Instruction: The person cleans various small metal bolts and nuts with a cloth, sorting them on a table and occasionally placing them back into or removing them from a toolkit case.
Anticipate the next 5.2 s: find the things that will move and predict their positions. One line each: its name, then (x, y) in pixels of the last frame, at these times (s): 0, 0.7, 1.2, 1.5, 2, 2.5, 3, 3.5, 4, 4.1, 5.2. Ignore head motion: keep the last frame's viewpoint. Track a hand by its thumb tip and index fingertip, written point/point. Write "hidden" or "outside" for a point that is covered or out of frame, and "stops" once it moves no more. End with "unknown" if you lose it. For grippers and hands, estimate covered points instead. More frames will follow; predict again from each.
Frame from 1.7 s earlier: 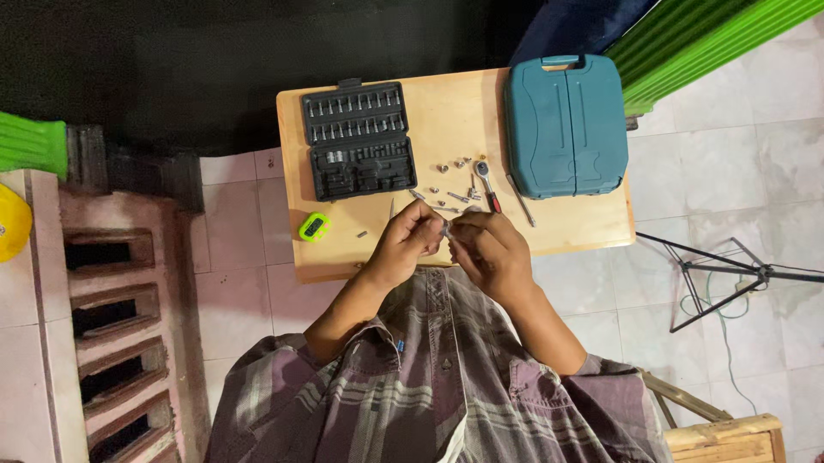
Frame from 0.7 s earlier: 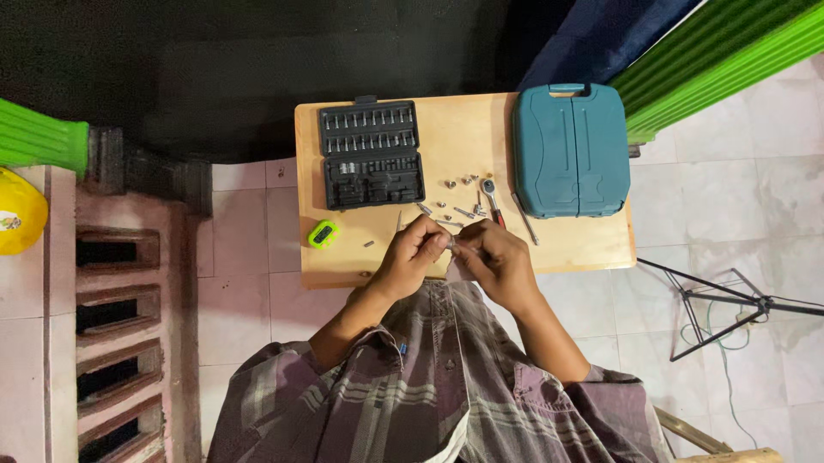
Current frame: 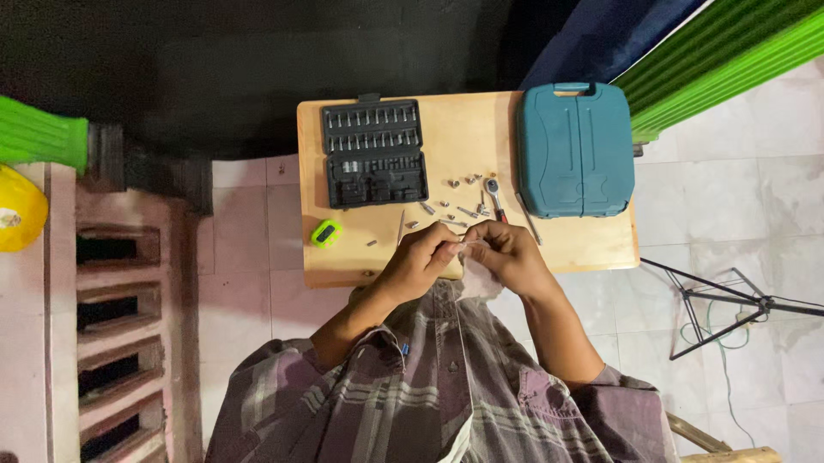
grey cleaning cloth: (478, 274) (453, 267) (456, 254) (450, 257) (463, 259) (463, 247) (466, 254) (465, 272) (461, 262) (467, 272) (470, 254)
small chrome socket: (460, 244) (446, 242) (444, 232) (443, 234) (449, 241) (449, 239) (450, 242) (455, 244) (451, 237) (456, 241) (456, 244)
left hand: (458, 246)/(452, 243) (441, 237)/(437, 241) (431, 229)/(432, 236) (433, 227)/(435, 234) (439, 234)/(440, 240) (441, 235)/(441, 242) (441, 237)/(442, 241) (446, 242)/(446, 244) (443, 232)/(444, 237) (449, 239)/(448, 242) (450, 239)/(447, 243)
right hand: (465, 248)/(466, 246) (458, 248)/(462, 245) (468, 241)/(468, 229) (458, 250)/(461, 238) (454, 251)/(458, 242) (461, 252)/(460, 239) (459, 252)/(466, 235) (462, 250)/(462, 243) (462, 248)/(464, 242) (462, 248)/(466, 244) (469, 251)/(473, 237)

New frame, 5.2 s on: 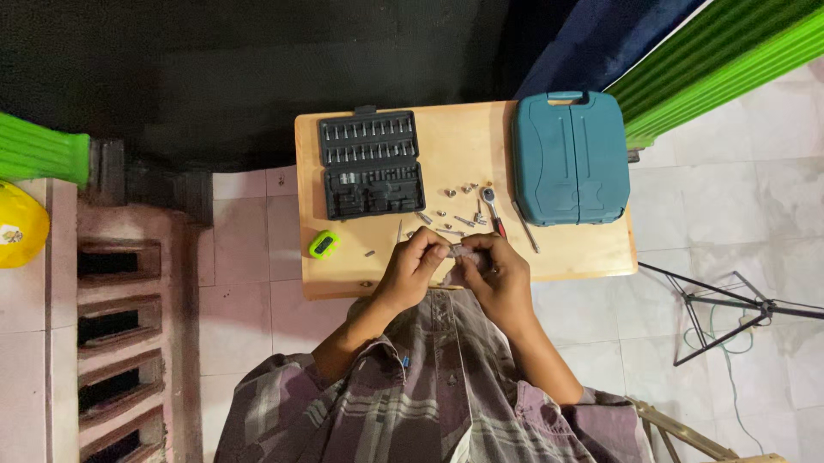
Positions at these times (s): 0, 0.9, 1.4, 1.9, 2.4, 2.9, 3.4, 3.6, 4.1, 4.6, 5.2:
grey cleaning cloth: (465, 261) (450, 267) (447, 264) (462, 297) (426, 271) (439, 276) (421, 273) (433, 288) (468, 245) (497, 236) (488, 238)
small chrome socket: (451, 251) (441, 247) (435, 247) (433, 264) (425, 258) (417, 253) (414, 249) (419, 256) (417, 260) (395, 230) (389, 223)
left hand: (445, 246)/(442, 249) (434, 232)/(434, 247) (426, 229)/(427, 256) (428, 252)/(420, 263) (409, 231)/(419, 255) (410, 231)/(410, 252) (401, 227)/(416, 250) (408, 232)/(412, 257) (411, 239)/(412, 252) (381, 220)/(394, 236) (381, 218)/(392, 224)
right hand: (464, 258)/(468, 244) (453, 261)/(455, 251) (448, 255)/(445, 248) (442, 265)/(440, 264) (421, 262)/(428, 258) (433, 259)/(433, 250) (422, 267)/(423, 252) (428, 265)/(434, 262) (429, 267)/(432, 263) (472, 228)/(474, 218) (385, 228)/(389, 216)

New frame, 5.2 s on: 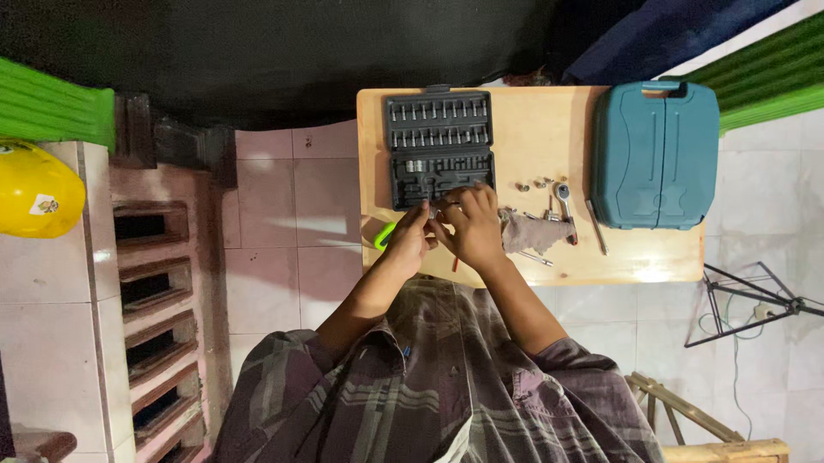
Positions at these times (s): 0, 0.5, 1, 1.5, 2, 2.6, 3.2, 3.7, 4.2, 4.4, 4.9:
grey cleaning cloth: (530, 233) (530, 233) (530, 233) (530, 233) (520, 237) (531, 229) (531, 229) (521, 235) (574, 224) (585, 226) (585, 226)
small chrome socket: (433, 211) (424, 167) (406, 162) (433, 167) stops
small chrome socket: (521, 186) (521, 186) (521, 186) (521, 186) (521, 186) (521, 186) (521, 186) (521, 186) (521, 186) (521, 186) (494, 200)
left hand: (423, 204)/(434, 211) (391, 211)/(408, 217) (379, 215)/(393, 219) (409, 217)/(418, 225) (458, 247)/(456, 243) (484, 267)/(481, 256) (485, 264)/(482, 255) (489, 257)/(487, 246) (511, 255)/(511, 249) (514, 256)/(515, 251) (484, 252)/(483, 246)
right hand: (433, 221)/(439, 210) (432, 177)/(430, 161) (416, 173)/(417, 161) (463, 181)/(463, 175) (518, 234)/(517, 229) (498, 267)/(499, 255) (507, 263)/(511, 248) (537, 240)/(540, 234) (591, 225)/(597, 218) (552, 216)/(556, 204) (523, 189)/(522, 186)

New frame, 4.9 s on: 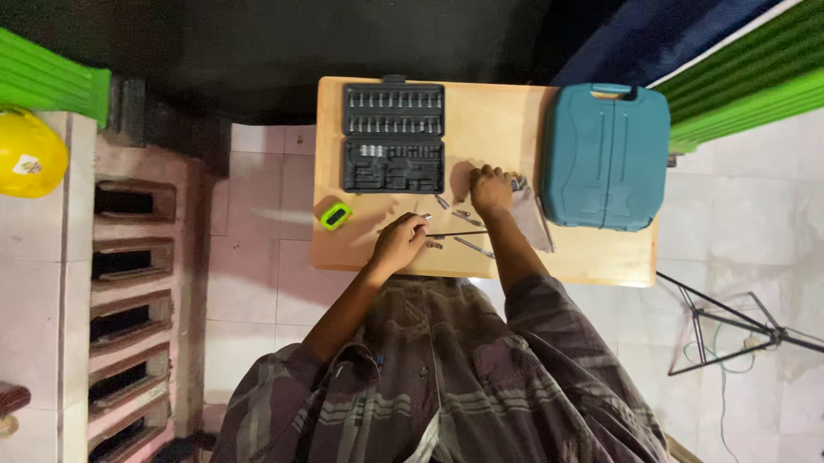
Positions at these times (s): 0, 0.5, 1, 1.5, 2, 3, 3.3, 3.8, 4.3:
grey cleaning cloth: (529, 216) (529, 216) (529, 216) (529, 216) (529, 216) (494, 202) (507, 195) (465, 210) (459, 216)
small chrome socket: (443, 188) (414, 198) (401, 187) (394, 188) (398, 192) (442, 201) (443, 202) hidden hidden
left hand: (422, 232)/(423, 227) (402, 193)/(408, 207) (386, 184)/(394, 192) (379, 182)/(382, 195) (387, 187)/(389, 188) (437, 204)/(440, 202) (440, 203)/(445, 199) (454, 200)/(460, 206) (448, 202)/(458, 206)
right hand: (474, 179)/(474, 176) (413, 196)/(408, 188) (389, 193)/(394, 176) (386, 193)/(383, 173) (432, 192)/(442, 177) (499, 204)/(497, 198) (525, 191)/(523, 191) (473, 210)/(473, 200) (461, 219)/(468, 211)

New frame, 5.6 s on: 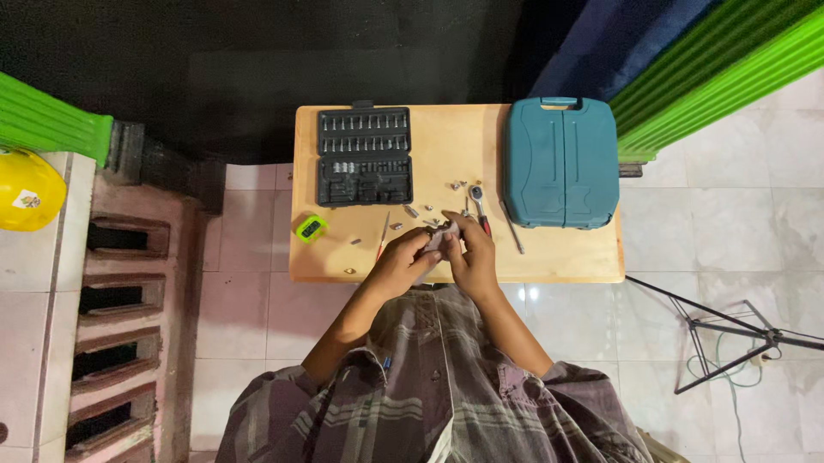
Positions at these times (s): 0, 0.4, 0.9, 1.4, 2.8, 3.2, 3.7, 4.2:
grey cleaning cloth: (439, 239) (411, 234) (424, 211) (429, 206) (421, 246) stops
left hand: (437, 256)/(437, 241) (402, 232)/(403, 222) (418, 235)/(427, 226) (422, 229)/(429, 227) (422, 226)/(426, 235) (427, 236)/(436, 235) (421, 234)/(431, 236) (425, 235)/(430, 239)
right hand: (449, 234)/(448, 215) (421, 237)/(420, 232) (437, 234)/(453, 231) (437, 238)/(446, 230) (430, 243)/(435, 233) (435, 247)/(443, 240) (435, 246)/(438, 234) (436, 246)/(447, 243)

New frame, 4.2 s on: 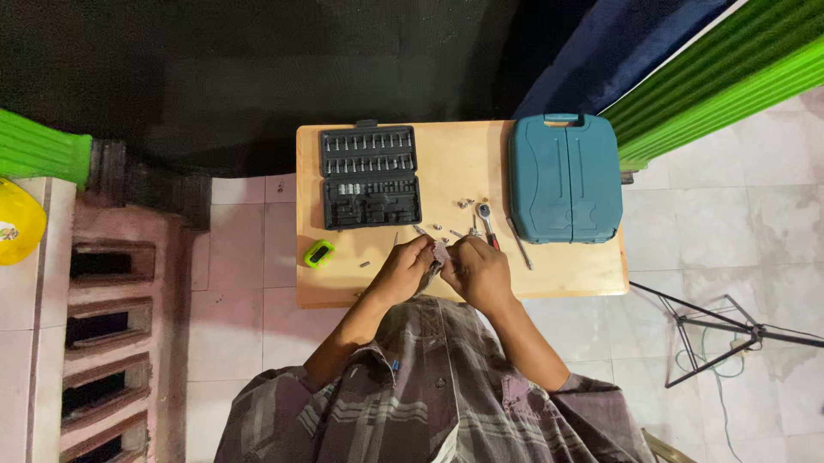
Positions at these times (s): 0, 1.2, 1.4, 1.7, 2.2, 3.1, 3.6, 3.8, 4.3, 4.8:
grey cleaning cloth: (438, 258) (434, 244) (436, 241) (447, 253) (466, 242) (426, 245) (447, 261) (444, 262) (446, 269) (460, 262)
left hand: (432, 248)/(437, 251) (424, 233)/(421, 239) (427, 235)/(423, 241) (433, 240)/(432, 238) (423, 229)/(426, 226) (424, 241)/(419, 231) (436, 248)/(436, 234) (433, 244)/(434, 240) (433, 243)/(438, 236) (428, 242)/(432, 240)
right hand: (446, 259)/(456, 257) (432, 257)/(441, 237) (439, 248)/(444, 239) (450, 243)/(450, 240) (480, 221)/(484, 227) (439, 255)/(435, 230) (445, 253)/(451, 238) (439, 259)/(447, 243) (444, 251)/(450, 249) (459, 242)/(460, 240)

